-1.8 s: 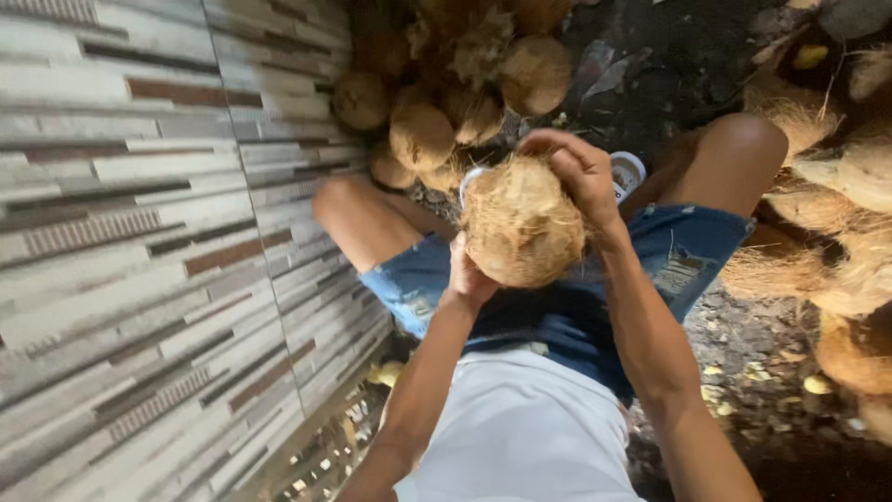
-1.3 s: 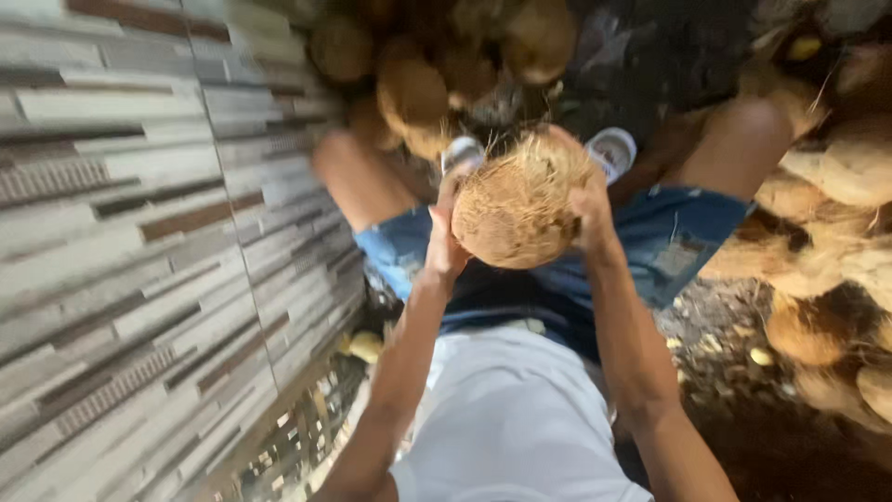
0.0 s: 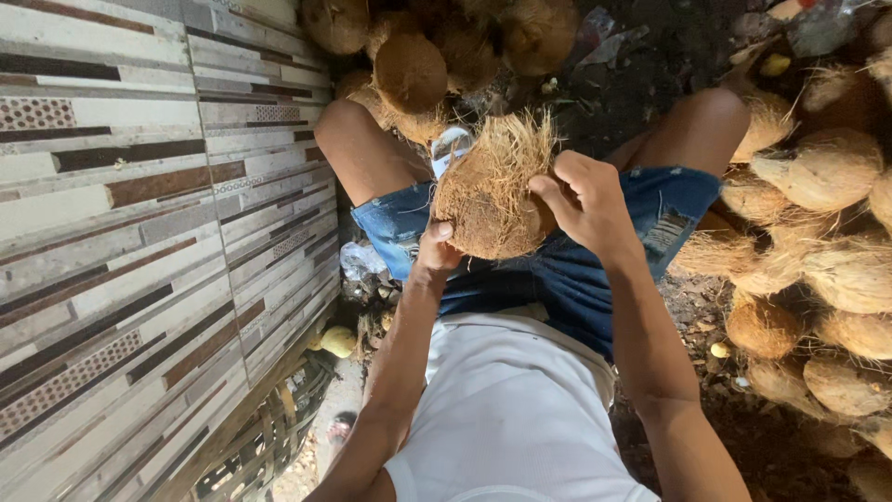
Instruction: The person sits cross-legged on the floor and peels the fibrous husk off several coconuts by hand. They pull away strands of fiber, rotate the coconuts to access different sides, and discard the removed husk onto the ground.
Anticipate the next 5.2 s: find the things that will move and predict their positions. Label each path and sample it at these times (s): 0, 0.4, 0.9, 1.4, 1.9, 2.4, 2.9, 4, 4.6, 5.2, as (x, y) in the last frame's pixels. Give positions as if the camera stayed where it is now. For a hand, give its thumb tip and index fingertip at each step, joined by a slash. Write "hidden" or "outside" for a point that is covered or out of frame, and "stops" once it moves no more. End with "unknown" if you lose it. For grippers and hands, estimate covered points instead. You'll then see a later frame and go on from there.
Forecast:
fibrous brown coconut: (493, 195) (487, 195) (485, 191) (499, 191) (507, 170) (500, 173) (503, 180) (497, 171) stops
left hand: (453, 228)/(452, 178) (444, 230)/(451, 185) (444, 222)/(455, 177) (441, 206)/(470, 182) (467, 207)/(456, 154) (470, 202)/(462, 160) (466, 220)/(463, 147) (465, 204)/(459, 155) (476, 213)/(468, 142) (464, 200)/(450, 159)
right hand: (533, 184)/(564, 204) (547, 162)/(563, 198) (539, 141)/(550, 181) (548, 135)/(552, 182) (556, 119)/(568, 165) (550, 135)/(553, 170) (564, 145)/(575, 176) (535, 137)/(556, 167) (556, 146)/(556, 185) (557, 135)/(560, 166)

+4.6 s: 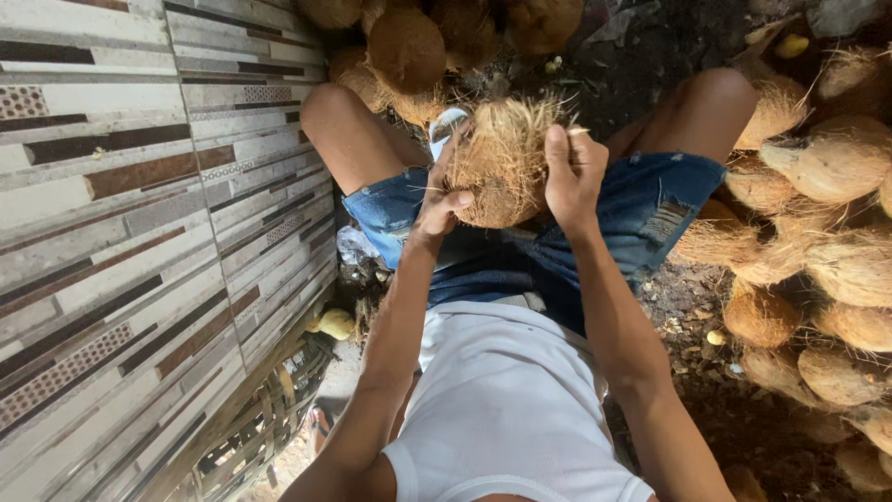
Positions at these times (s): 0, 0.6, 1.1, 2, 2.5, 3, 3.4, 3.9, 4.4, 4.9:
fibrous brown coconut: (502, 166) (499, 161) (506, 169) (502, 156) (504, 155) (499, 156) (503, 161) (500, 151) (491, 147) (485, 149)
tuft of coconut husk fibers: hidden hidden hidden hidden hidden hidden hidden hidden (589, 156) (605, 134)
left hand: (474, 206)/(467, 130) (462, 190)/(448, 146) (484, 214)/(467, 127) (470, 203)/(459, 125) (475, 198)/(455, 130) (471, 205)/(455, 130) (479, 210)/(460, 124) (467, 196)/(452, 125) (459, 182)/(449, 136) (453, 183)/(445, 141)
right hand: (559, 136)/(558, 177) (560, 126)/(562, 159) (525, 141)/(551, 140) (559, 137)/(555, 142) (576, 121)/(575, 103) (558, 133)/(552, 124) (515, 146)/(552, 150) (549, 141)/(542, 168) (595, 143)/(577, 176) (527, 179)/(544, 150)

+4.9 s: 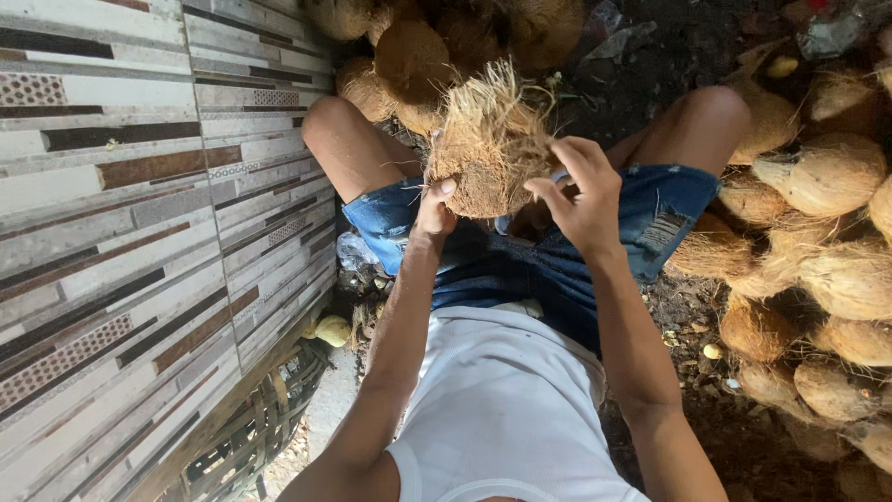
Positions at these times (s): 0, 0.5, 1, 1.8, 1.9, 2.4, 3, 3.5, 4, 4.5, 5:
fibrous brown coconut: (488, 153) (499, 168) (514, 177) (508, 175) (507, 175) (514, 155) (497, 165) (502, 167) (504, 165) (508, 168) (502, 163)
tuft of coconut husk fibers: (605, 135) (622, 114) (597, 125) (565, 138) (567, 145) (573, 137) (587, 138) (573, 155) (564, 156) (583, 161) (580, 164)
left hand: (456, 186)/(448, 145) (463, 202)/(461, 142) (480, 212)/(476, 143) (466, 215)/(472, 137) (461, 214)/(468, 135) (462, 158)/(478, 136) (452, 170)/(468, 150) (463, 169)/(454, 135) (457, 176)/(474, 156) (466, 178)/(457, 148) (453, 175)/(468, 155)
right hand: (528, 179)/(546, 151) (624, 117)/(621, 100) (536, 135)/(557, 138) (572, 124)/(565, 138) (577, 132)/(564, 142) (585, 131)/(575, 141) (567, 143)/(574, 123) (540, 156)/(564, 161) (566, 157)/(564, 166) (554, 152)/(581, 179) (567, 152)/(567, 197)

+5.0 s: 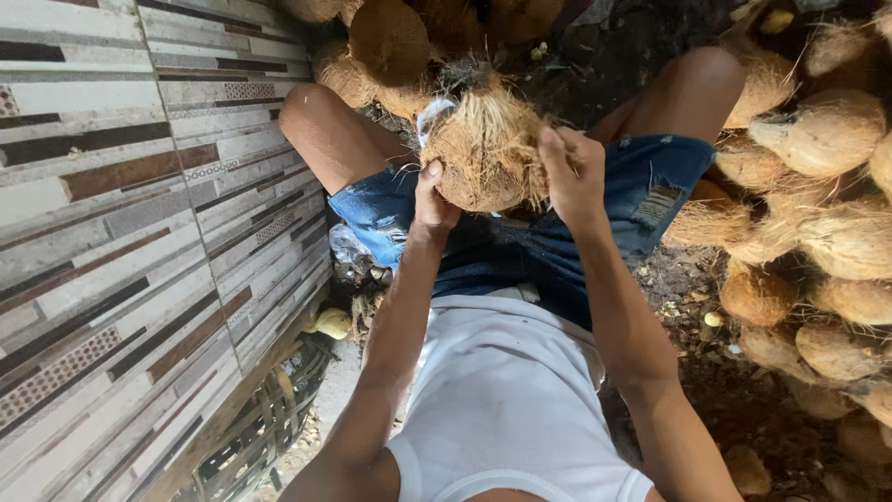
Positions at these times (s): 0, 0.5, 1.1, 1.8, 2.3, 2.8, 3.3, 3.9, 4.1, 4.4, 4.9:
tuft of coconut husk fibers: (564, 146) (561, 150) (572, 152) (585, 153) (619, 130) (576, 142) (575, 145) (574, 148) (573, 149) (608, 130) (584, 166)
left hand: (437, 165)/(451, 142) (425, 160)/(447, 140) (425, 156)/(448, 137) (440, 161)/(464, 140) (430, 157)/(454, 136) (435, 156)/(451, 134) (440, 160)/(455, 141) (416, 152)/(443, 124) (426, 159)/(442, 131) (436, 161)/(452, 140) (440, 161)/(449, 133)
right hand: (551, 135)/(552, 182) (539, 135)/(548, 146) (510, 173)/(524, 144) (579, 141)/(571, 163) (636, 117)/(618, 119) (559, 119)/(549, 121) (516, 147)/(542, 183) (542, 157)/(547, 171) (541, 134)/(531, 151) (576, 113)/(578, 123) (557, 164)/(548, 137)

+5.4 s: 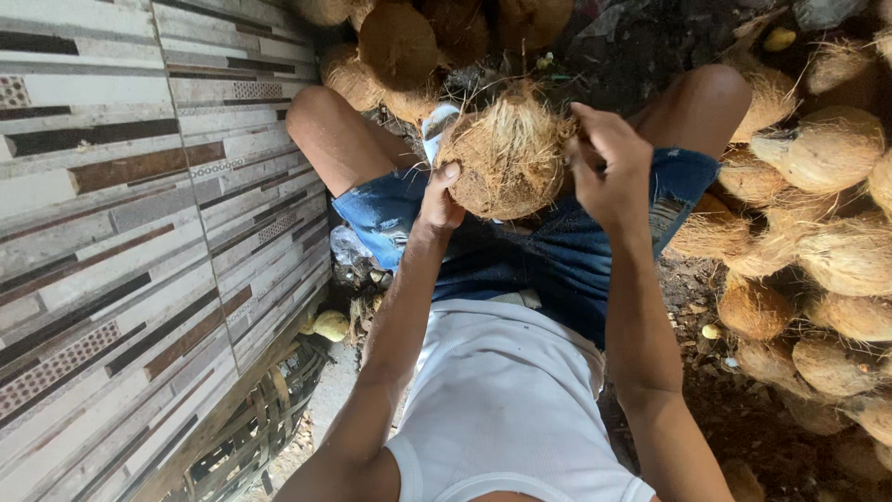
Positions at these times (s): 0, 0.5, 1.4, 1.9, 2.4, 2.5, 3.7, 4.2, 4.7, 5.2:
fibrous brown coconut: (505, 158) (489, 162) (477, 175) (482, 177) (483, 171) (482, 167) (508, 171) (506, 159) (497, 151) (499, 153)
tuft of coconut husk fibers: (585, 151) (567, 137) outside outside stops
left hand: (460, 167)/(460, 137) (449, 165)/(450, 131) (437, 186)/(453, 162) (443, 185)/(456, 163) (439, 184)/(456, 159) (441, 181)/(456, 155) (470, 187)/(465, 132) (471, 177)/(465, 126) (459, 165)/(453, 133) (466, 166)/(456, 126)
right hand: (570, 145)/(572, 114) (548, 129)/(549, 115) outside outside outside (573, 13)/(566, 23) (554, 174)/(558, 204) (541, 163)/(562, 207) (566, 147)/(556, 191) (517, 170)/(556, 169)

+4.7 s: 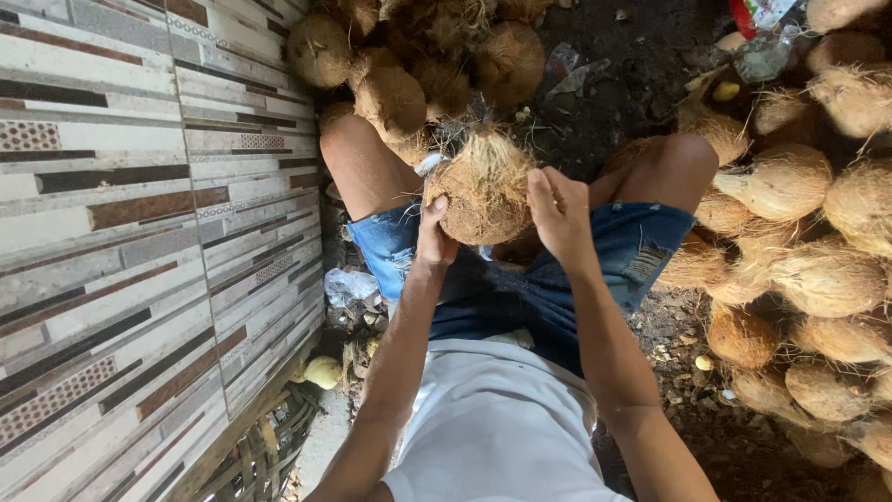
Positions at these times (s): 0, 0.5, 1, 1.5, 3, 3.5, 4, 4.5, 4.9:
fibrous brown coconut: (482, 191) (483, 190) (492, 189) (485, 183) (482, 180) (485, 174) (486, 189) (497, 216) (496, 216)
left hand: (447, 203)/(441, 176) (454, 204)/(444, 170) (463, 203)/(460, 176) (455, 192)/(444, 169) (458, 186)/(435, 176) (461, 174)/(434, 148) (462, 209)/(448, 161) (477, 254)/(456, 187) (470, 243)/(454, 189)
right hand: (541, 180)/(536, 221) (500, 200)/(534, 200) (536, 181)/(528, 197) (515, 175)/(530, 194) (526, 164)/(530, 202) (521, 171)/(538, 209) (529, 191)/(543, 234) (546, 218)/(563, 260) (552, 205)/(551, 247)

